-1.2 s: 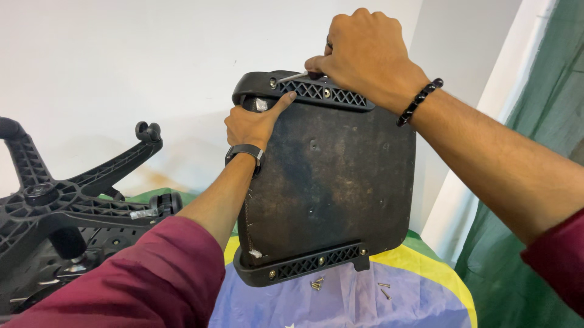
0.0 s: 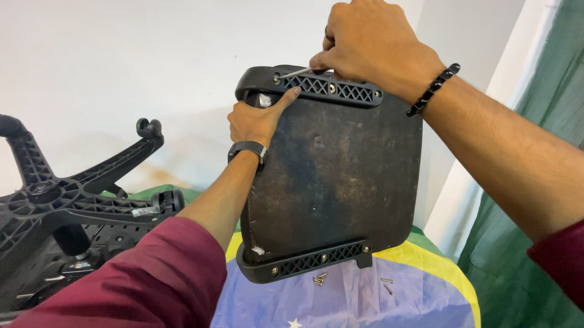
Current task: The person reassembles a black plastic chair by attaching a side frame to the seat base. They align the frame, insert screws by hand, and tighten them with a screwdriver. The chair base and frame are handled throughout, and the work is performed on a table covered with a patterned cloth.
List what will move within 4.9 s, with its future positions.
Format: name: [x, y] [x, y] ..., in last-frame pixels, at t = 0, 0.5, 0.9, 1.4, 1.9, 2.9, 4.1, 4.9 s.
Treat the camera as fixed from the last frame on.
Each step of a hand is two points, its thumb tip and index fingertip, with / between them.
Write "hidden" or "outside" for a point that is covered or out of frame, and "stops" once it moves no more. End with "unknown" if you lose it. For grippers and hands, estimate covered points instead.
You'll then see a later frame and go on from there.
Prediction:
black-handled screwdriver: [316, 68] [311, 70] [317, 69] [318, 65] [318, 63] [316, 55] [318, 50] [318, 39]
left hand: [297, 96]/[272, 114] [297, 94]/[272, 113] [297, 95]/[273, 114] [298, 94]/[272, 113] [297, 92]/[272, 112] [297, 87]/[272, 110] stops
right hand: [319, 64]/[337, 59] [316, 64]/[335, 63] [322, 74]/[338, 57] [323, 71]/[340, 57] [317, 54]/[341, 57] [324, 63]/[336, 48] [321, 56]/[336, 45] [322, 49]/[325, 33]

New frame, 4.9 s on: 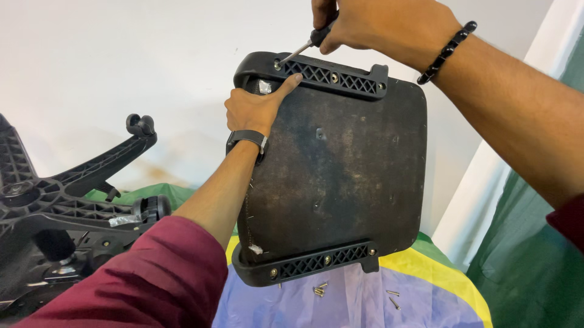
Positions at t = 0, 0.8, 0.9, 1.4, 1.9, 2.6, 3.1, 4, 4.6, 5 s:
black-handled screwdriver: [318, 36] [322, 44] [321, 46] [332, 48] [327, 50] [330, 56] [336, 63] [347, 58] [336, 59] [340, 57]
left hand: [298, 82]/[270, 106] [302, 85]/[272, 107] [302, 85]/[273, 107] [305, 84]/[274, 107] [309, 86]/[277, 107] [312, 88]/[279, 109] stops
right hand: [322, 46]/[326, 30] [323, 58]/[337, 38] [323, 59]/[339, 42] [330, 41]/[344, 45] [332, 46]/[347, 45] [335, 64]/[348, 44] [330, 62]/[346, 65] [333, 57]/[352, 55] [341, 55]/[360, 63] [339, 67]/[356, 51]

